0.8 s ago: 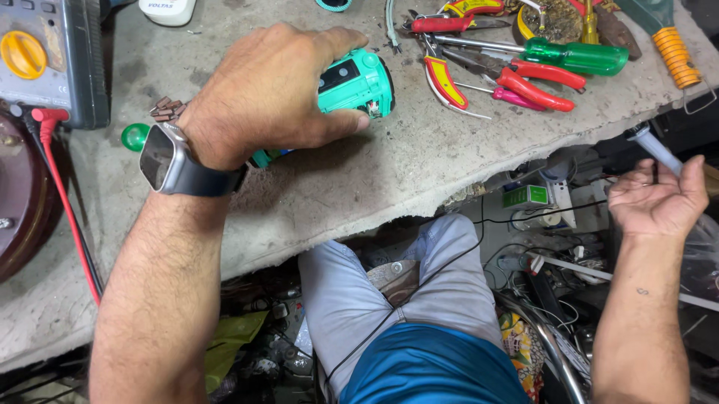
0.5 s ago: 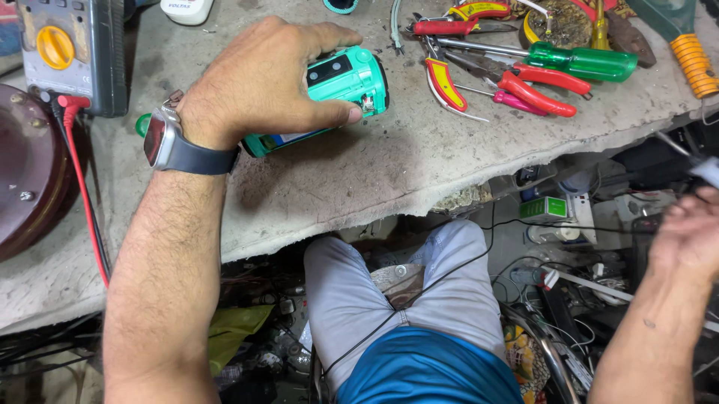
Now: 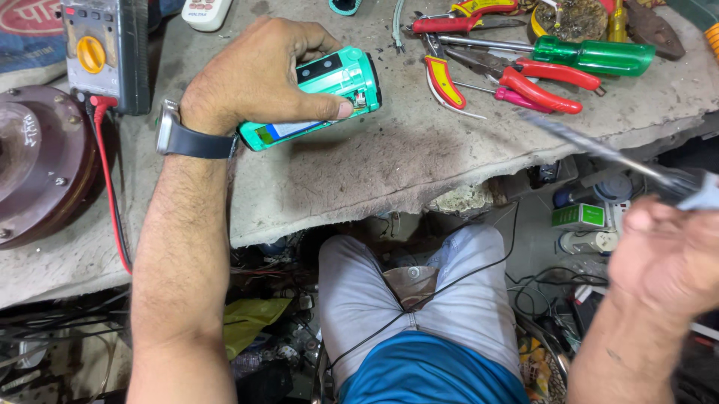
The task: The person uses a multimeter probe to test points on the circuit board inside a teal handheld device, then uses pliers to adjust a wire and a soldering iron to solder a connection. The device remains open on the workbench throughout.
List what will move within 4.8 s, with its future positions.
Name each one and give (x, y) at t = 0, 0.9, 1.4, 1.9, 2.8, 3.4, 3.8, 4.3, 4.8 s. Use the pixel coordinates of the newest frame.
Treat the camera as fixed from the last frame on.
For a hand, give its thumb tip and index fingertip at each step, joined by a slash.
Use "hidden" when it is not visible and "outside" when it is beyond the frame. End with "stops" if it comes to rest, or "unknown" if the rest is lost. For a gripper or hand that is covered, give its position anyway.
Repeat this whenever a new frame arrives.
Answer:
teal handheld device: (317, 92) (315, 92) (315, 98) (324, 108) (324, 111) (321, 109) (319, 108) (321, 109) (326, 107)
soldering iron with grey-blue handle: (683, 186) (510, 118) (523, 124) (522, 175) (503, 172) (504, 150) (508, 144) (509, 139) (514, 133)
left hand: (341, 113)/(335, 55) (342, 115)/(322, 64) (340, 123)/(336, 67) (336, 138)/(341, 80) (336, 146)/(339, 84) (339, 138)/(343, 82) (341, 138)/(339, 80) (340, 138)/(337, 79) (343, 137)/(336, 74)
right hand: (686, 212)/(668, 206) (526, 120)/(526, 124) (548, 128)/(545, 130) (546, 169)/(545, 162) (521, 165)/(525, 160) (520, 145)/(524, 150) (533, 141)/(534, 150) (535, 135)/(534, 148) (542, 123)/(540, 139)

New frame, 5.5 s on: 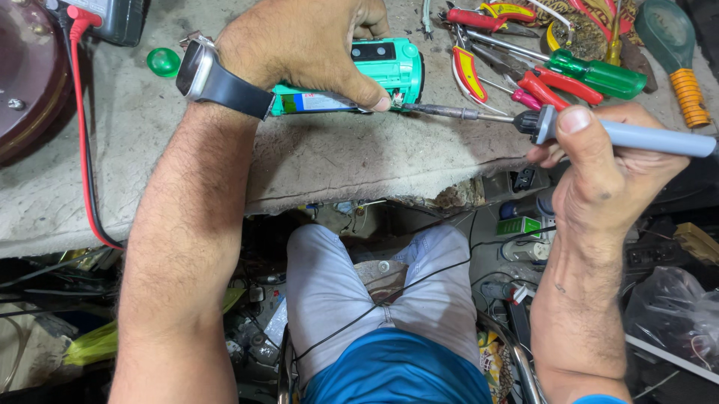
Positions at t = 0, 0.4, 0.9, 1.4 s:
soldering iron with grey-blue handle: (547, 125) (548, 118) (542, 127) (539, 157)
right hand: (579, 113)/(572, 142) (577, 104)/(575, 137) (565, 122)/(562, 140) (567, 157)/(554, 165)

